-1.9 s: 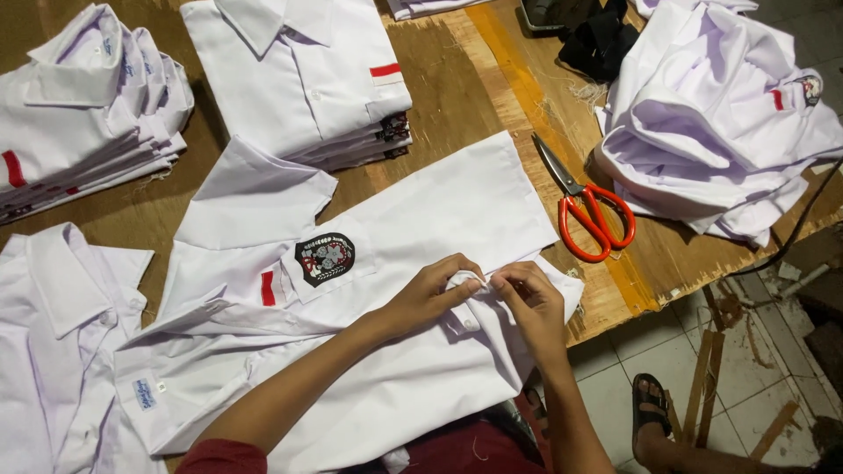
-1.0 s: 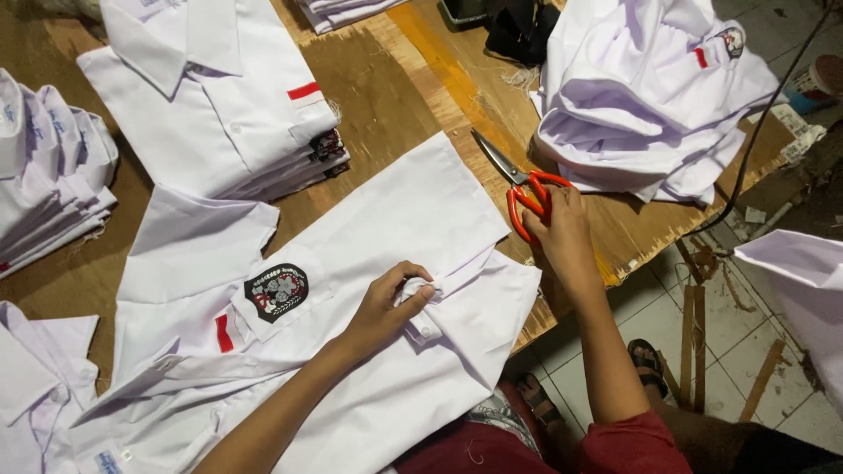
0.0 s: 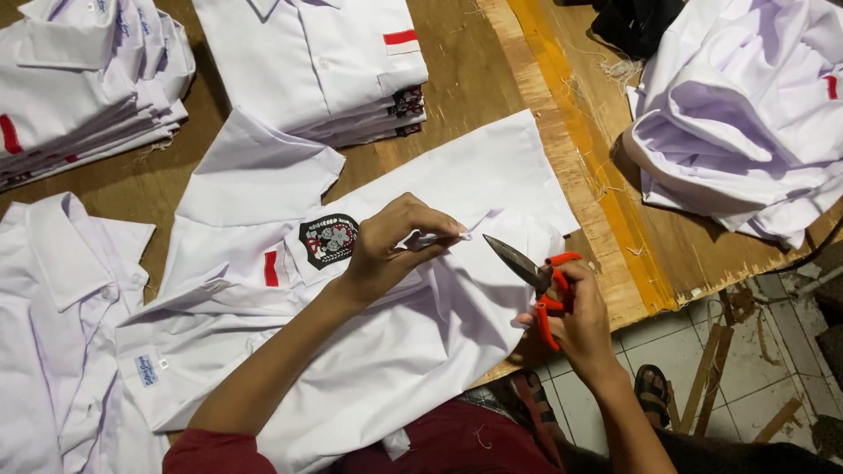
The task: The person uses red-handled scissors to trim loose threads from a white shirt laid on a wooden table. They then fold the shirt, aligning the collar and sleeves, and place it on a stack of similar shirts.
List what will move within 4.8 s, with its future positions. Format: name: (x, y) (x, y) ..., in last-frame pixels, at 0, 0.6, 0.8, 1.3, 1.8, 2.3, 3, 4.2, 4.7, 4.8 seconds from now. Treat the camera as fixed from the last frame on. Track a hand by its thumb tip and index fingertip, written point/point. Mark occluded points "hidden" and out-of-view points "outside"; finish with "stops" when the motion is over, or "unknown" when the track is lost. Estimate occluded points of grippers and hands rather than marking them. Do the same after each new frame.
red-handled scissors: (543, 283) (534, 298) (533, 298) (534, 301) (535, 306) (545, 305) (611, 230) stops
white short-sleeved shirt with pocket badge: (353, 290) (352, 289) (354, 288) (356, 288) (358, 289) (359, 287) (367, 288) (369, 294) (385, 297) (388, 299)
left hand: (457, 241)/(459, 232) (456, 253)/(451, 264) (443, 252)/(454, 261) (439, 254)/(456, 267) (459, 258)/(458, 276) (460, 255)/(457, 271) (464, 227)/(463, 223) (454, 214)/(460, 209) (427, 306)/(435, 288) (389, 324)/(402, 312)
right hand: (516, 311)/(552, 271) (519, 352)/(545, 287) (516, 349)/(547, 285) (521, 345)/(547, 286) (525, 340)/(532, 296) (535, 337)/(538, 295) (601, 252)/(626, 244) (585, 221)/(597, 211) (640, 277)/(641, 302) (616, 292)/(615, 295)

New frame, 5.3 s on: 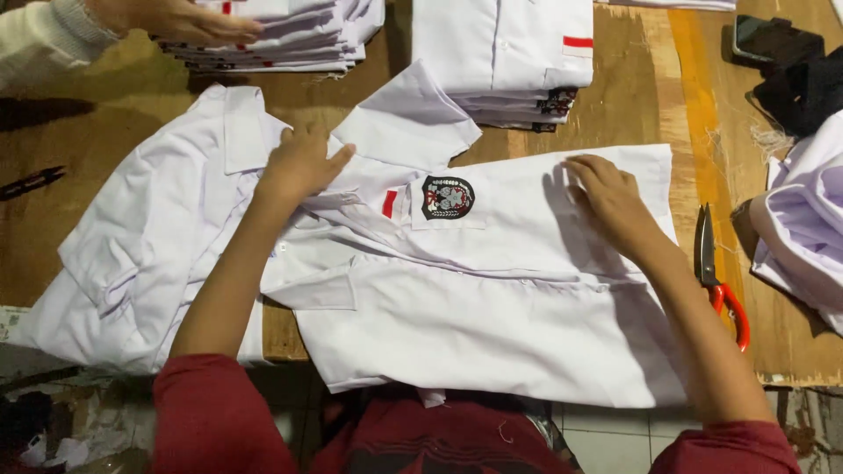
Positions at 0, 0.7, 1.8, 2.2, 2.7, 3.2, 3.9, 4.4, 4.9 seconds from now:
white short-sleeved shirt with pocket badge: (468, 263) (483, 246) (483, 250) (488, 255) (492, 252) (487, 248) (502, 249) (502, 243) (501, 242)
left hand: (353, 149)/(321, 141) (365, 131)/(350, 120) (351, 272)/(349, 260) (362, 241)/(359, 249) (378, 211)/(374, 230) (372, 182)/(378, 204) (391, 219)/(385, 238) (386, 227)/(385, 251) (376, 219)/(378, 204)
right hand: (573, 190)/(565, 167) (580, 167)/(581, 131) (442, 203)/(434, 190) (428, 200)/(430, 196) (408, 196)/(405, 168) (377, 137)/(375, 133) (403, 224)/(414, 235) (391, 238)/(411, 240) (391, 230)/(409, 241)

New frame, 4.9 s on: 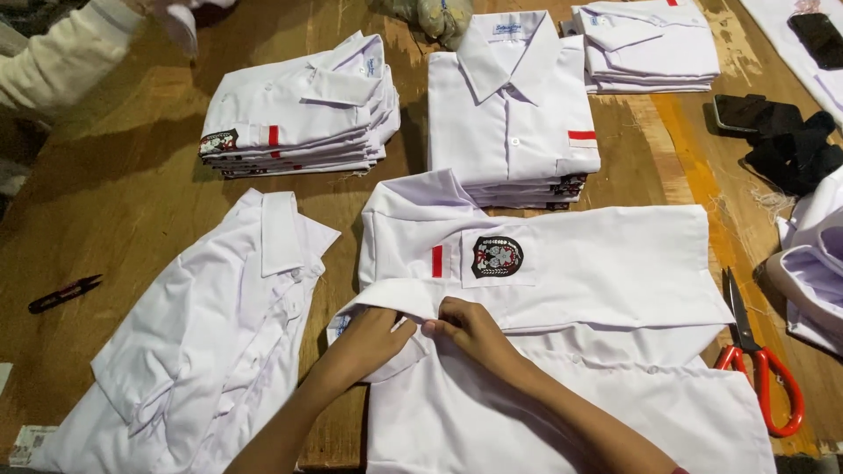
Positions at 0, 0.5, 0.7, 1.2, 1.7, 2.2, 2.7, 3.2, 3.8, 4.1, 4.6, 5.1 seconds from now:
white short-sleeved shirt with pocket badge: (537, 332) (540, 332) (539, 331) (543, 333) (545, 332) (539, 333) (539, 333) (540, 334) (553, 335) stops
left hand: (411, 317)/(409, 299) (418, 303)/(418, 311) (421, 307)/(413, 318) (415, 311)/(421, 307) (411, 304)/(405, 322) (435, 304)/(428, 317) (433, 306)/(426, 318) (434, 299)/(432, 309) (389, 285)/(410, 286) (398, 319)/(420, 311) (398, 324)/(419, 317) (391, 303)/(414, 301)
right hand: (425, 325)/(444, 335) (439, 296)/(452, 319) (434, 305)/(442, 321) (432, 307)/(435, 314) (432, 313)/(437, 310) (433, 319)/(441, 317) (433, 321)/(444, 317) (432, 310)/(448, 307) (451, 293)/(456, 286) (451, 292)/(455, 291) (451, 299)/(458, 308) (448, 302)/(454, 309)

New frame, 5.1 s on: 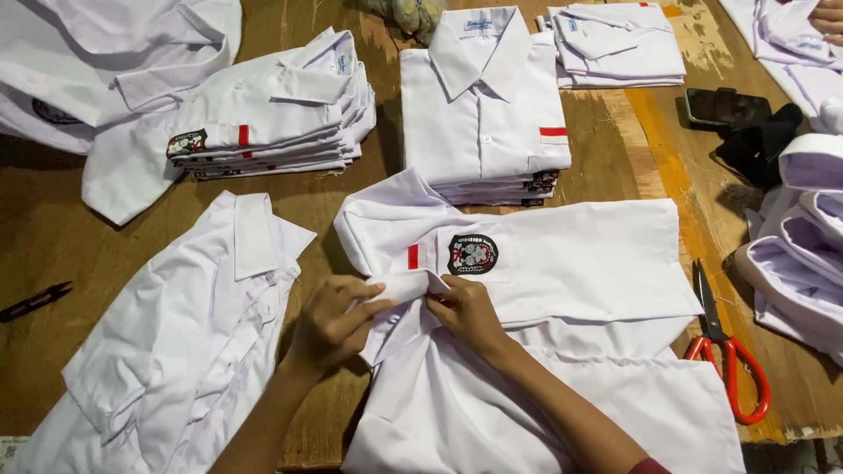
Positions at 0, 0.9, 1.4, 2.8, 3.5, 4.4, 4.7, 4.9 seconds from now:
left hand: (367, 303)/(390, 301) (404, 294)/(419, 271) (387, 287)/(420, 259) (394, 296)/(416, 287) (412, 290)/(421, 259) (424, 283)/(427, 280) (412, 268)/(414, 275) (405, 263)/(418, 267)
right hand: (427, 300)/(433, 307) (427, 290)/(431, 295) (427, 294)/(426, 289) (432, 293)/(442, 308) (431, 292)/(431, 285) (433, 312)/(434, 304) (430, 293)/(422, 286) (429, 290)/(428, 289)

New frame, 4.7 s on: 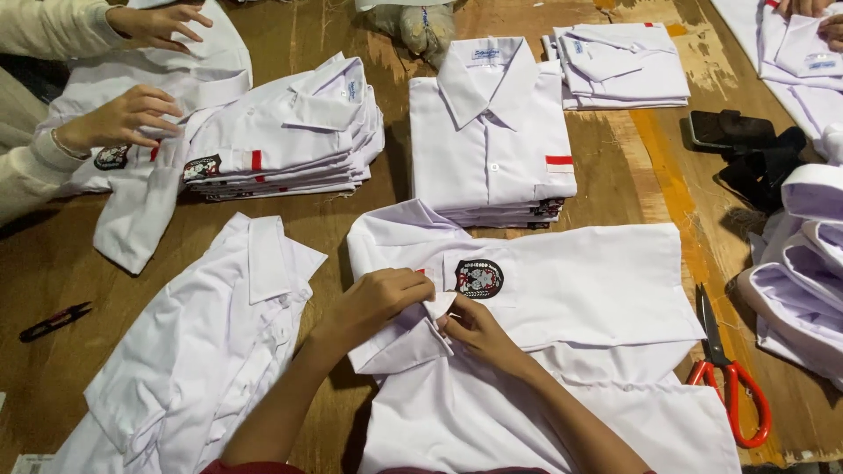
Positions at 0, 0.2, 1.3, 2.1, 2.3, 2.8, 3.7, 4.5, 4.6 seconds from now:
white short-sleeved shirt with pocket badge: (529, 349) (530, 349) (527, 355) (514, 365) (505, 357) (513, 326) (510, 328) (507, 337) (510, 337)
left hand: (421, 296)/(423, 303) (415, 294)/(427, 298) (393, 353)/(389, 343) (325, 329)/(328, 377) (371, 327)/(354, 358) (361, 291)/(346, 318) (369, 288)/(366, 276) stops
right hand: (438, 318)/(430, 311) (438, 318)/(436, 316) (559, 392)/(559, 383) (696, 317)/(703, 319) (642, 293)/(668, 312) (680, 226)/(696, 228) (624, 326)/(638, 322) (663, 328)/(665, 315) (651, 332)/(663, 315)

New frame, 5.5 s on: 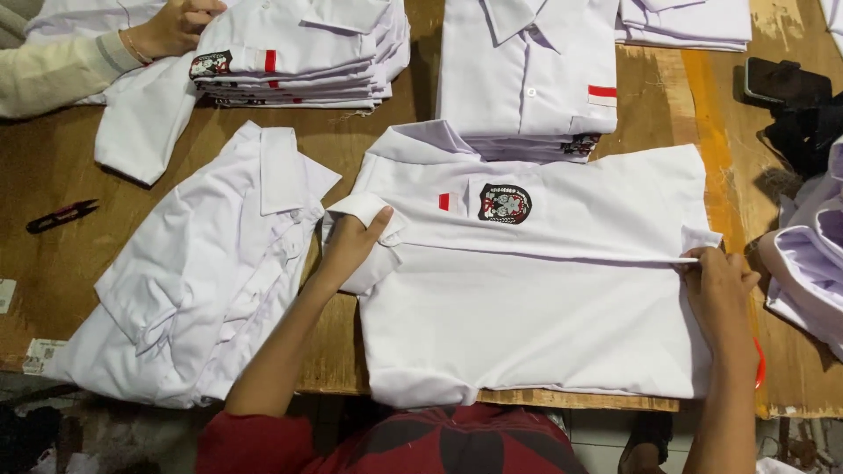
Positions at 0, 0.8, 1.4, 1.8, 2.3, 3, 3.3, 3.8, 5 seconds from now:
left hand: (387, 208)/(384, 217) (394, 263)/(369, 244) (387, 271)/(377, 260) (326, 196)/(330, 205) (337, 226)/(341, 212) (392, 243)/(399, 241) (433, 259)/(433, 249) (429, 247)/(430, 245) (443, 260)/(429, 256)
right hand: (689, 267)/(686, 266) (424, 246)/(414, 233) (387, 236)/(375, 222) (413, 226)/(408, 221) (333, 303)/(338, 275) (438, 274)/(439, 254) (463, 247)/(466, 244) (450, 250)/(451, 243) (446, 259)/(444, 257)

